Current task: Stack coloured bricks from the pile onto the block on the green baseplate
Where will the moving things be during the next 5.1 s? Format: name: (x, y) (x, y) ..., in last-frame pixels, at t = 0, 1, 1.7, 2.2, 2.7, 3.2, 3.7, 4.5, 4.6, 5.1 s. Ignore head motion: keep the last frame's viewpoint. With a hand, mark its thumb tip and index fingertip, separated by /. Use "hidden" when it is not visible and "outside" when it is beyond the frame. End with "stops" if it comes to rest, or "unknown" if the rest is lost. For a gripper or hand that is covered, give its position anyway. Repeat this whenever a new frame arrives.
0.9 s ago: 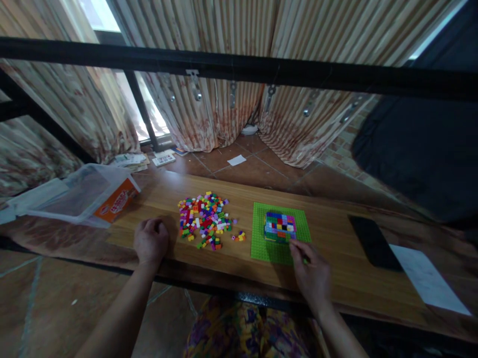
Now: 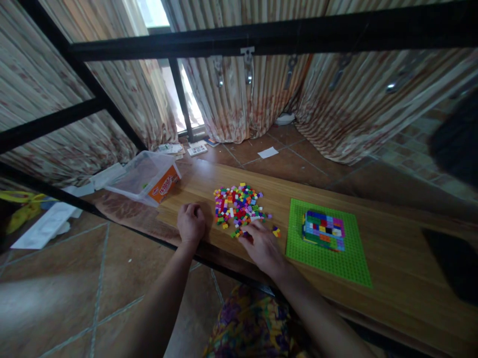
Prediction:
small dark red brick: (246, 235) (247, 232) (252, 237) hidden hidden hidden hidden hidden (358, 257) (341, 228)
left hand: (199, 209)/(201, 207) (199, 209)/(201, 207) (197, 209)/(200, 208) (271, 281)/(268, 296) (282, 305)/(266, 315) (281, 316)/(264, 322) (277, 296)/(264, 298) (252, 229)/(253, 224) stops
right hand: (241, 236)/(239, 234) (247, 233)/(245, 237) (254, 239)/(251, 243) (270, 285)/(264, 289) (276, 314)/(271, 314) (281, 327)/(275, 329) (291, 313)/(281, 306) (347, 277)/(334, 273) (354, 261)/(344, 258) (340, 230)/(333, 228)

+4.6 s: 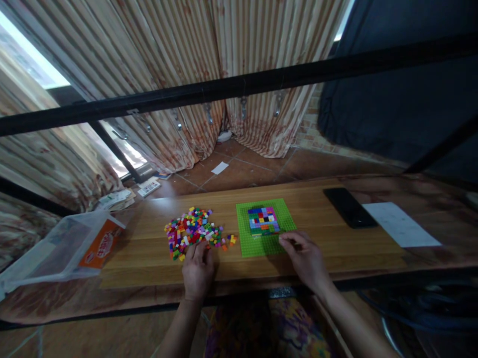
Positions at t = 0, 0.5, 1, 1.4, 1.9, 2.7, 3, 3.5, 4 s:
small dark red brick: (280, 236) (269, 217) (269, 218) (270, 218) (264, 216) hidden hidden hidden hidden
left hand: (209, 250)/(208, 243) (208, 251)/(208, 244) (209, 251)/(208, 244) (208, 251)/(208, 244) (208, 252)/(209, 244) (166, 249)/(164, 240) (168, 248)/(168, 240) stops
right hand: (282, 240)/(279, 240) (271, 218)/(269, 218) (270, 217)/(271, 219) (273, 220)/(275, 219) (241, 255)/(235, 243) (210, 241)/(203, 232) (225, 231)/(219, 226) (225, 231)/(219, 228) (234, 239)/(232, 245)

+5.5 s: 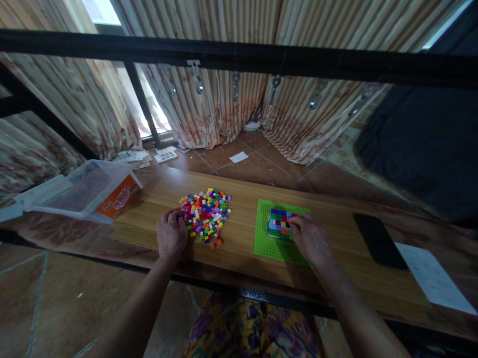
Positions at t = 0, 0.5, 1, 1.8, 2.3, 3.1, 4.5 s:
small orange brick: (220, 242) (220, 242) (220, 242) (220, 242) (219, 243) (234, 242) (289, 220)
right hand: (293, 223)/(286, 225) (293, 222)/(289, 225) (293, 222)/(289, 226) (283, 240)/(277, 235) (223, 247)/(219, 246) (235, 241)/(230, 242) (289, 221)/(286, 223)

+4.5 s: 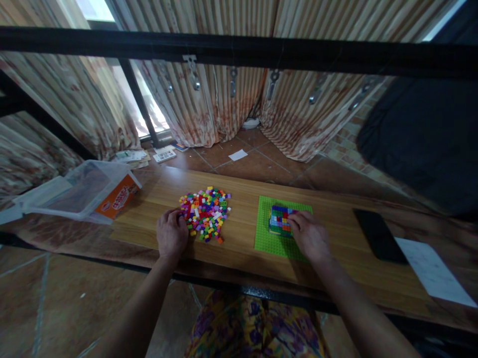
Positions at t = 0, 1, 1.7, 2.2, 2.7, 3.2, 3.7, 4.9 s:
small orange brick: (220, 240) (220, 240) (216, 243) (224, 244) (272, 234) (293, 222) stops
right hand: (289, 218)/(286, 220) (288, 240)/(282, 232) (221, 243)/(220, 241) (227, 244)/(224, 248) (275, 235)/(271, 236) (293, 222)/(290, 225) (297, 227)/(290, 222) (246, 260)/(236, 258)

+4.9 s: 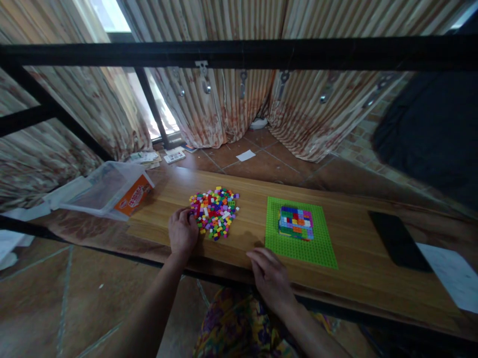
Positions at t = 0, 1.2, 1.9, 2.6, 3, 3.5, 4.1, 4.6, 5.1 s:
right hand: (255, 259)/(245, 256) (243, 239)/(239, 241) (297, 219)/(294, 220) (301, 219)/(300, 218) (297, 220)/(296, 219) (294, 219)/(291, 219) (295, 221)/(289, 220) (306, 226)/(302, 217) (254, 248)/(248, 246)

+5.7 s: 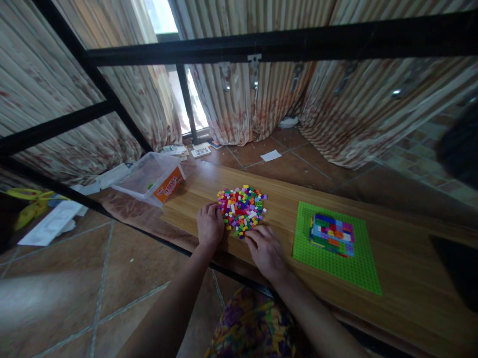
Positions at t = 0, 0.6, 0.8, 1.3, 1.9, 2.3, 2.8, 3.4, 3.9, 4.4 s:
right hand: (247, 237)/(244, 237) (246, 217)/(241, 218) (231, 217)/(229, 218) (250, 222)/(247, 224) (254, 214)/(249, 213) (267, 220)/(260, 219) (261, 218)/(258, 218) (256, 207)/(252, 205) (258, 210)/(252, 210) (251, 214)/(245, 212)

